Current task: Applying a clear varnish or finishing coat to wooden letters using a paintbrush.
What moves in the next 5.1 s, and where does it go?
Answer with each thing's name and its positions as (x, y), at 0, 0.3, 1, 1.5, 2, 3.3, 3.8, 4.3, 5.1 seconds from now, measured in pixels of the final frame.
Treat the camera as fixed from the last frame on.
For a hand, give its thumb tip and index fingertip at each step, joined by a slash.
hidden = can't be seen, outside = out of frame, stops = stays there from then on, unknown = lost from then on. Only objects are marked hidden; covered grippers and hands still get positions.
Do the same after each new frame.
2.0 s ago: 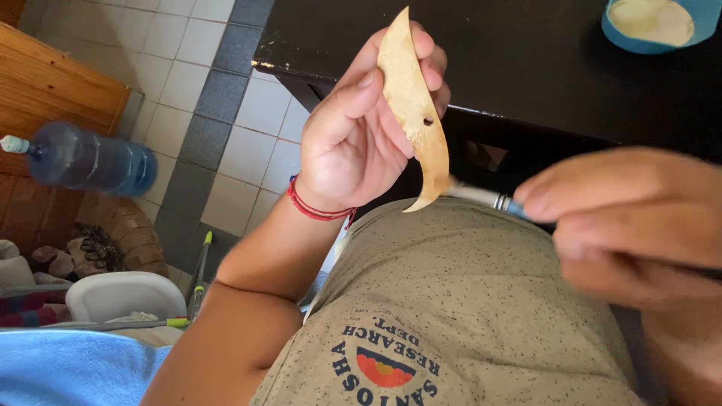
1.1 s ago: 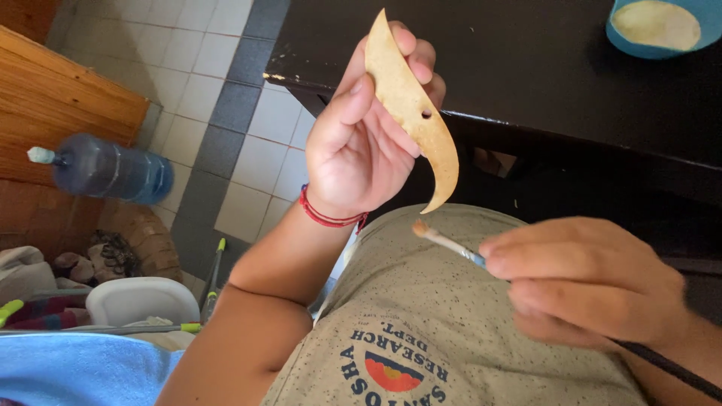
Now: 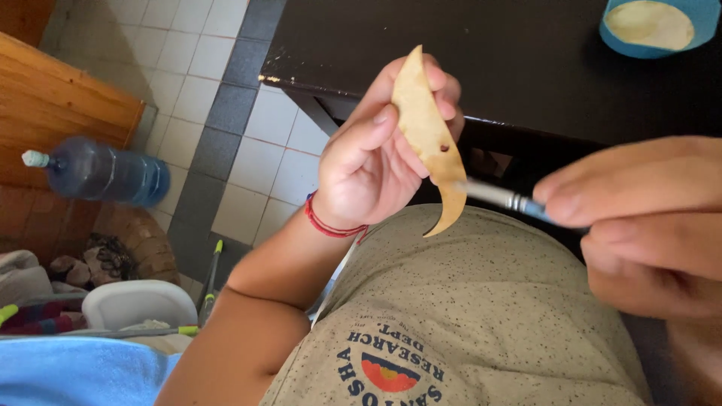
slim wavy wooden letter I: (432, 141) (449, 160) (455, 171) (461, 185) (464, 200) (455, 218) (461, 225) stops
black-handled paintbrush: (581, 223) (557, 205) (559, 265) (580, 251) (602, 246) (622, 275) (584, 292) (622, 253) (572, 299)
left hand: (392, 116)/(436, 86) (417, 130)/(466, 101) (426, 142)/(477, 118) (435, 152)/(485, 133) (444, 166)/(501, 152) (441, 187)/(521, 160) (440, 198)/(521, 163) (438, 204)/(519, 164) (438, 207)/(521, 169)
right hand: (579, 231)/(599, 234) (544, 203)/(570, 222) (561, 308)/(548, 286) (594, 303)/(606, 277) (602, 279)/(628, 267) (640, 369)/(641, 330) (648, 384)/(598, 338) (638, 319)/(634, 289) (602, 373)/(589, 343)

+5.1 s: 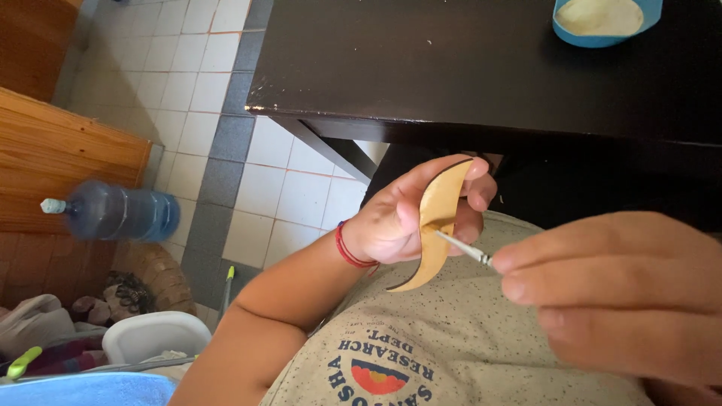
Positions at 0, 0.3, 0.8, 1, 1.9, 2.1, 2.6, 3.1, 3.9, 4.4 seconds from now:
slim wavy wooden letter I: (437, 226) (438, 233) (439, 233) (437, 223) (430, 206) (427, 202) (428, 195) (409, 181) (400, 170) (396, 159)
black-handled paintbrush: (532, 284) (587, 264) (585, 253) (535, 285) (536, 301) (560, 295) (531, 258) (518, 293) (506, 291) (490, 316)
left hand: (406, 210)/(483, 166) (408, 218)/(486, 176) (409, 214)/(490, 180) (403, 204)/(484, 176) (388, 185)/(461, 150) (387, 181)/(456, 139) (389, 180)/(457, 135) (372, 164)/(435, 112) (362, 152)/(416, 92) (356, 142)/(402, 78)
right hand: (566, 353)/(551, 325) (624, 308)/(584, 250) (626, 291)/(606, 255) (538, 344)/(550, 311) (525, 347)/(547, 319) (554, 342)/(574, 321) (530, 297)/(552, 284) (526, 342)/(525, 307) (505, 337)/(513, 303) (498, 362)/(497, 327)

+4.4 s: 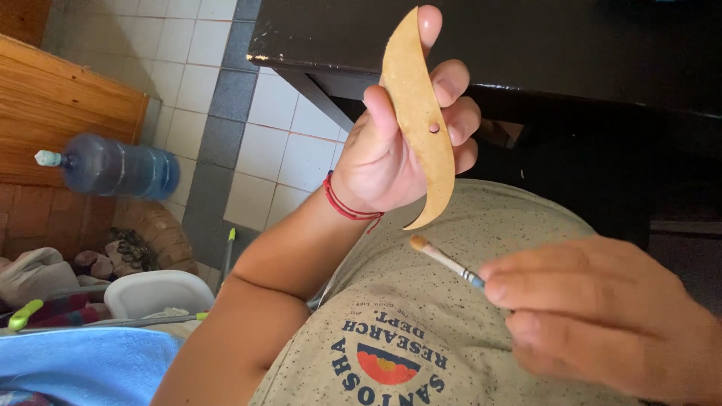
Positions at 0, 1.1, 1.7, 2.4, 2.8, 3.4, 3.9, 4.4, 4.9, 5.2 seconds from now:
slim wavy wooden letter I: (421, 118) (433, 89) outside outside outside outside stops
black-handled paintbrush: (517, 304) (708, 234) outside outside outside outside outside outside outside outside
left hand: (373, 97)/(432, 21) (383, 62)/(478, 21) (534, 26)/outside outside outside outside outside outside unknown
right hand: (520, 354)/(526, 318) (696, 207)/(710, 217) outside outside outside outside outside outside outside outside

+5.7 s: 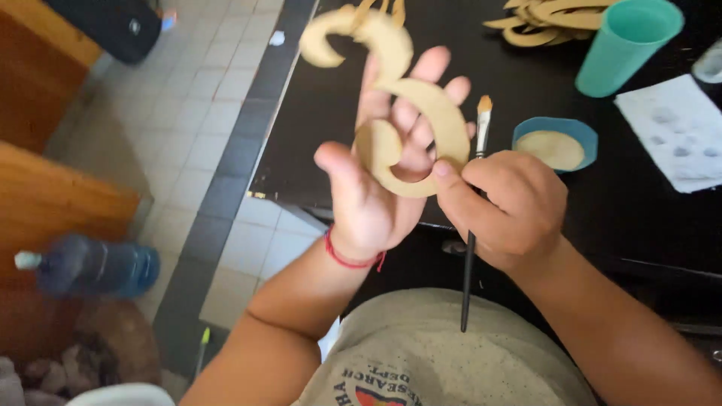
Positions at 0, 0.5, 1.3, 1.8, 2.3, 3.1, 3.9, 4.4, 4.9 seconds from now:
curly wooden letter E: (406, 90) (390, 132) (497, 322) (477, 271) (435, 199) (366, 223) (394, 231) (418, 242) (410, 242)
black-handled paintbrush: (474, 209) (640, 130) (626, 111) (650, 112) (610, 244) (493, 336) (504, 333) (493, 325) (526, 340)
left hand: (320, 156)/(381, 55) (315, 144)/(373, 147) (438, 296)/(496, 288) (415, 257)/(476, 261) (365, 216)/(443, 195) (307, 263)/(365, 228) (328, 269)/(386, 222) (345, 279)/(411, 221) (338, 276)/(412, 228)
right hand: (449, 164)/(448, 173) (634, 134)/(629, 131) (602, 115)/(603, 112) (621, 117)/(614, 116) (623, 256)/(637, 244) (469, 315)/(472, 333) (486, 320)/(493, 329) (476, 312)/(484, 322) (508, 339)/(518, 344)

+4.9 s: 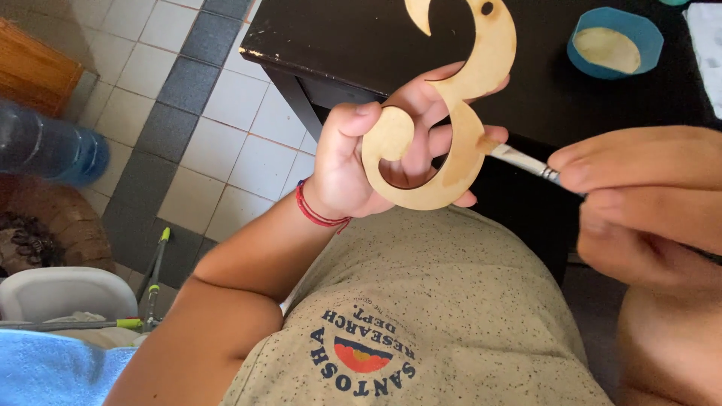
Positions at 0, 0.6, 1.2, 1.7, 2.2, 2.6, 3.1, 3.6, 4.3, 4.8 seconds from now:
curly wooden letter E: (457, 101) (458, 102) (451, 98) (447, 97) (439, 86) (442, 86) (447, 85) (426, 83) (410, 65) (395, 59)
black-handled paintbrush: (604, 201) (600, 204) (617, 195) (600, 218) (597, 231) (595, 226) (591, 230) (578, 208) (556, 244) (579, 246)
left hand: (380, 107)/(473, 73) (379, 109)/(476, 74) (366, 104)/(448, 77) (361, 102)/(454, 59) (355, 96)/(450, 80) (356, 98)/(465, 48) (364, 104)/(455, 82) (341, 113)/(421, 101) (329, 108)/(405, 29) (320, 123)/(379, 29)
right hand: (573, 203)/(594, 204) (575, 197)/(594, 204) (594, 197)/(616, 197) (572, 197)/(583, 208) (574, 237)/(583, 237) (568, 240)/(585, 229) (565, 241)/(577, 238) (547, 214)/(573, 213) (527, 253)/(543, 239) (532, 257)/(547, 250)

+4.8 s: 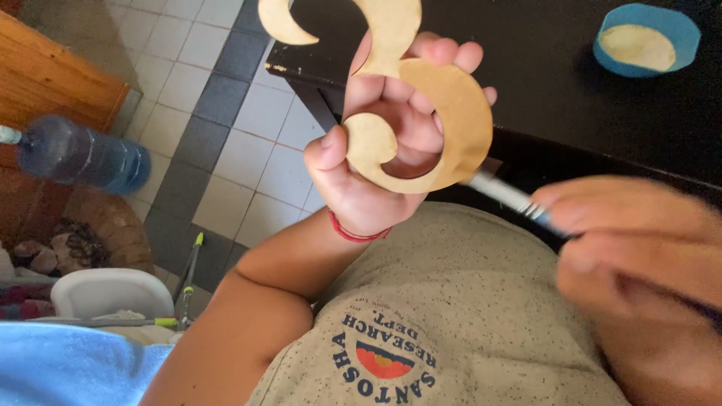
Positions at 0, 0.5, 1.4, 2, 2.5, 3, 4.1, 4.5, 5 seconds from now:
curly wooden letter E: (403, 70) (396, 71) (392, 78) (405, 76) (420, 68) (470, 138) (477, 124) (402, 137) (397, 182)
black-handled paintbrush: (592, 248) (552, 266) (540, 270) (561, 251) (534, 256) hidden (578, 133) (526, 169) (667, 132)
left hand: (334, 132)/(387, 43) (334, 137)/(382, 39) (345, 156)/(364, 49) (369, 150)/(359, 48) (370, 121)/(383, 42) (400, 149)/(467, 101) (413, 175)/(419, 108) (335, 137)/(371, 87) (339, 143)/(397, 111)
right hand: (545, 259)/(560, 252) (514, 258)/(530, 246) (505, 258)/(513, 253) (522, 226)/(539, 230) (497, 221)/(509, 231) (660, 118)/(606, 110) (526, 136)/(523, 149) (510, 157)/(490, 180) (646, 129)/(590, 116)

